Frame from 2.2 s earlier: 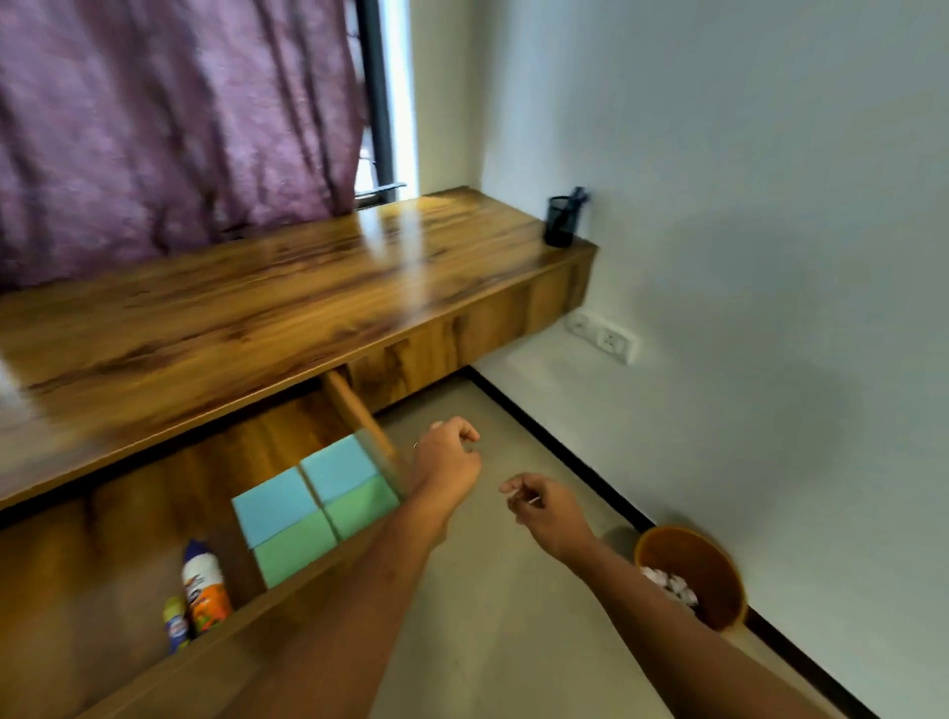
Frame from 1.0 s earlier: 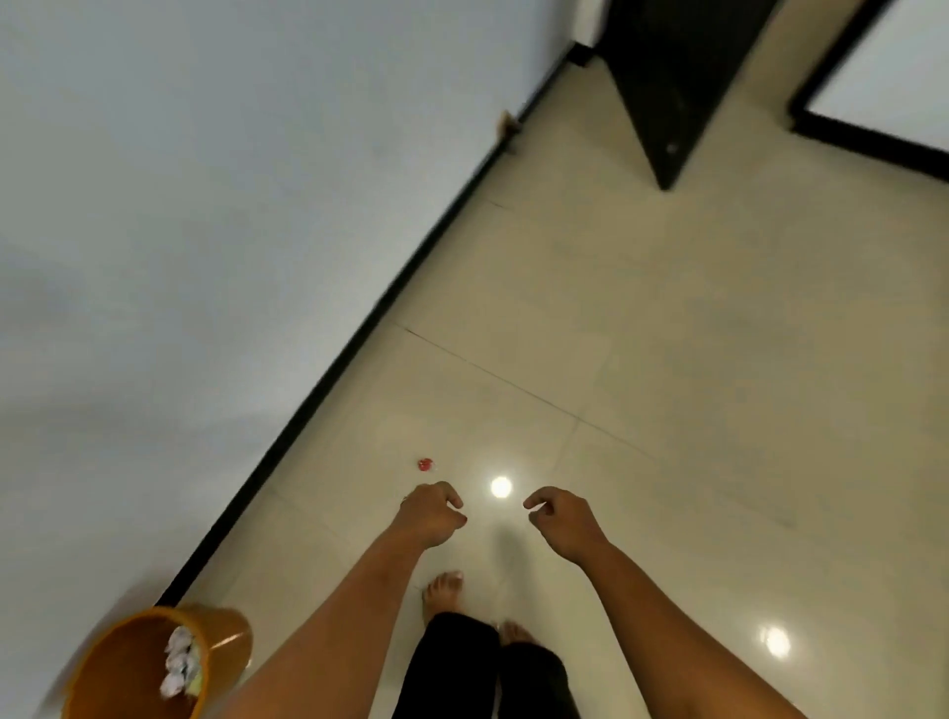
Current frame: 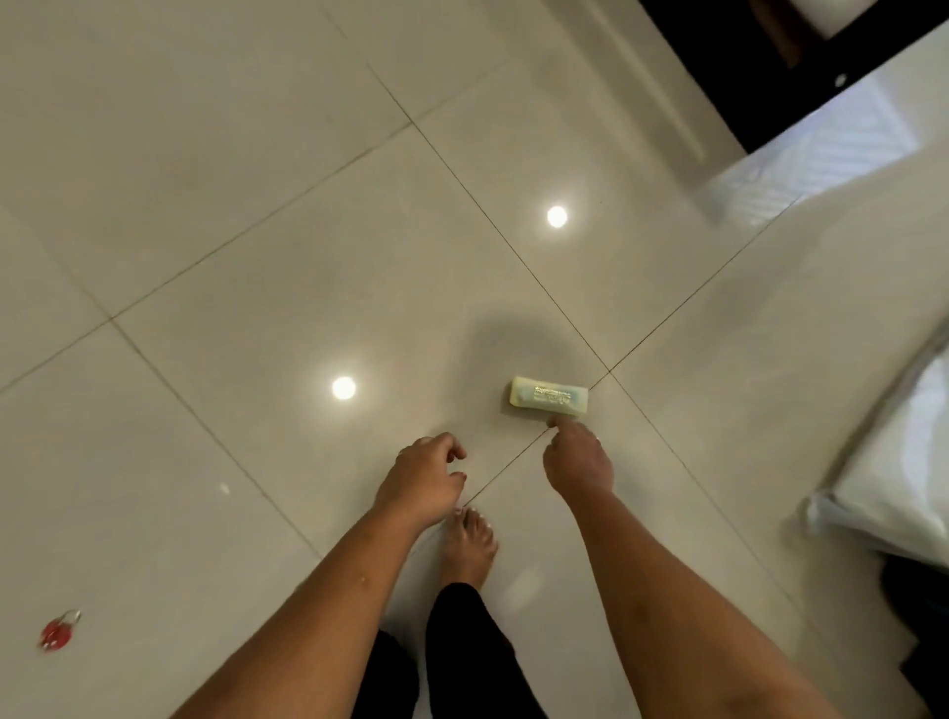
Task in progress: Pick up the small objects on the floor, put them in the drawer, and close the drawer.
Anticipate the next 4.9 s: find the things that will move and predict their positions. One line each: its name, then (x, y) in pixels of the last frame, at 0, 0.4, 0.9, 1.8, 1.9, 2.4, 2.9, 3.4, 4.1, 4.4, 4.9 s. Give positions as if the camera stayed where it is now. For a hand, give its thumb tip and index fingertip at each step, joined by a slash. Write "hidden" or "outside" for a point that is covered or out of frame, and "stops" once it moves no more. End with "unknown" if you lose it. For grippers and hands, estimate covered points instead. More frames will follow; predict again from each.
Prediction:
pale yellow plastic case: (549, 396) (540, 394) (403, 432) outside outside outside outside hidden hidden hidden hidden
red keychain: (58, 633) (58, 633) (58, 633) (58, 633) (58, 633) (57, 634) outside hidden hidden hidden hidden
left hand: (461, 467)/(463, 451) (448, 448)/(449, 439) (344, 452)/(348, 452) outside outside outside outside unknown
right hand: (561, 443)/(551, 419) (550, 412)/(546, 377) (374, 429)/(414, 424) (79, 697)/(79, 668) (64, 676)/(62, 654) (65, 629)/(39, 636) outside unknown

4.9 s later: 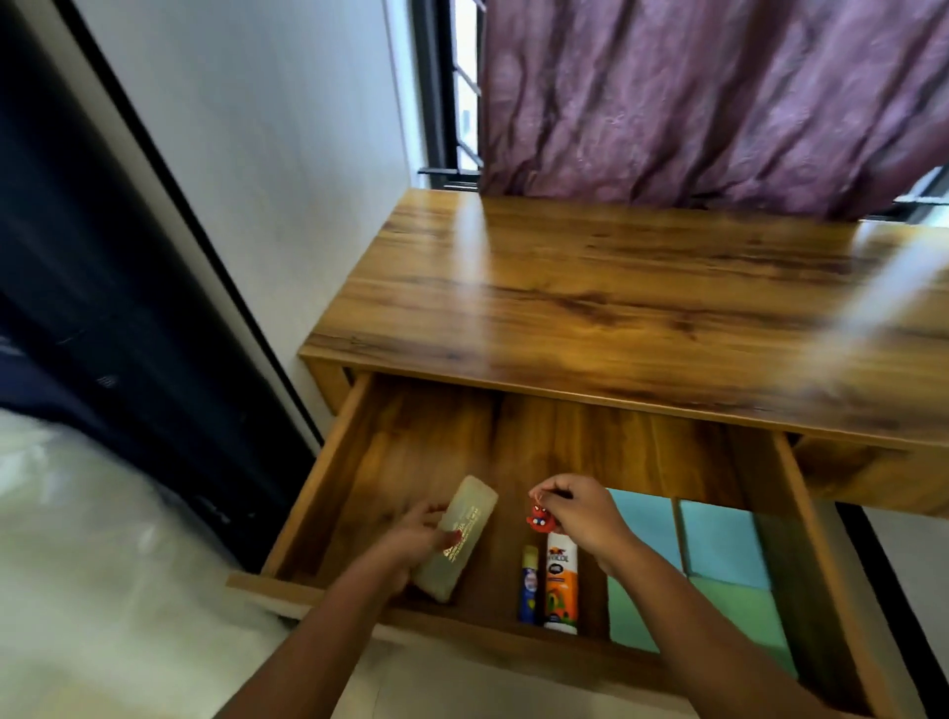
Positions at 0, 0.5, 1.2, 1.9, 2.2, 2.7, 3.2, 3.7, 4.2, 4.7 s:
pale yellow plastic case: (457, 537) (405, 555) (373, 570) (361, 563) stops
red keychain: (541, 517) (488, 553) (456, 580) (477, 584) (475, 585) (476, 584) (490, 589) stops
wooden desk drawer: (556, 534) (556, 534) (556, 534) (556, 534) (556, 534) (556, 534) (556, 534) (569, 651) (567, 643) (558, 575)
left hand: (461, 533)/(449, 504) (399, 549)/(417, 523) (367, 555)/(382, 536) (437, 552)/(457, 543) (440, 565)/(454, 553) (435, 562)/(460, 557) (426, 567)/(426, 544) outside/(497, 683) outside/(538, 671) (535, 679)/(547, 593)
right hand: (540, 489)/(527, 494) (478, 533)/(474, 541) (466, 557)/(451, 564) (483, 554)/(471, 547) (499, 541)/(469, 525) (511, 538)/(476, 513) (542, 564)/(522, 544) outside/(681, 699) outside/(717, 713) outside/(705, 623)

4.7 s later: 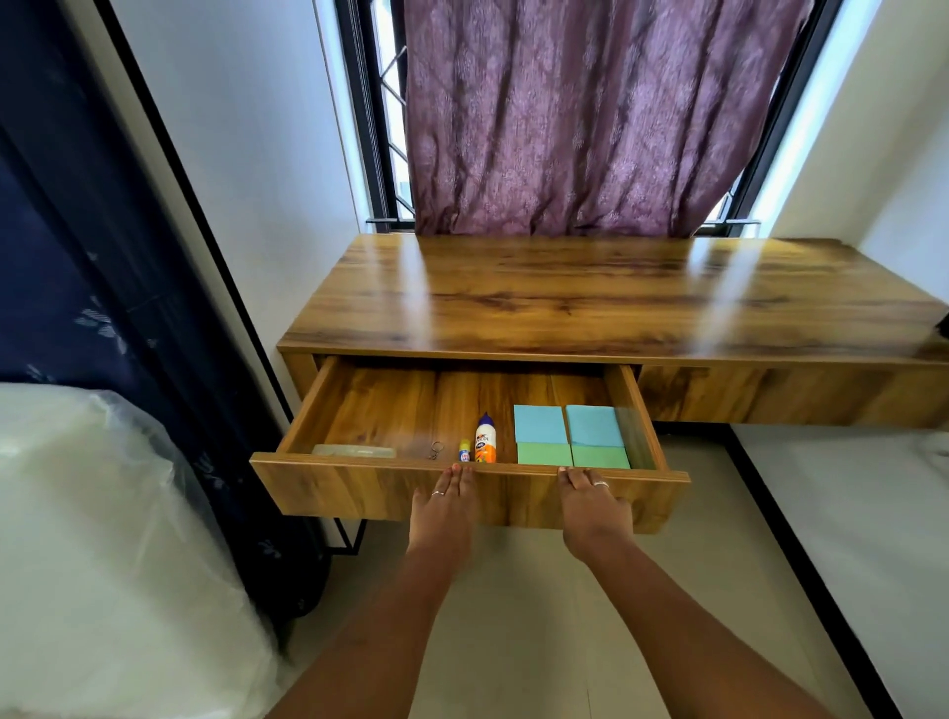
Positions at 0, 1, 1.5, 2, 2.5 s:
wooden desk drawer: (472, 449) (472, 402) (466, 404) (465, 394) (464, 386)
left hand: (460, 513)/(464, 458) (472, 399)/(477, 367) (493, 380)/(503, 335) (498, 359)/(508, 342) (511, 348)/(514, 345)
right hand: (574, 525)/(565, 462) (563, 412)/(554, 378) (592, 376)/(577, 335) (594, 357)/(589, 339) (582, 350)/(576, 347)

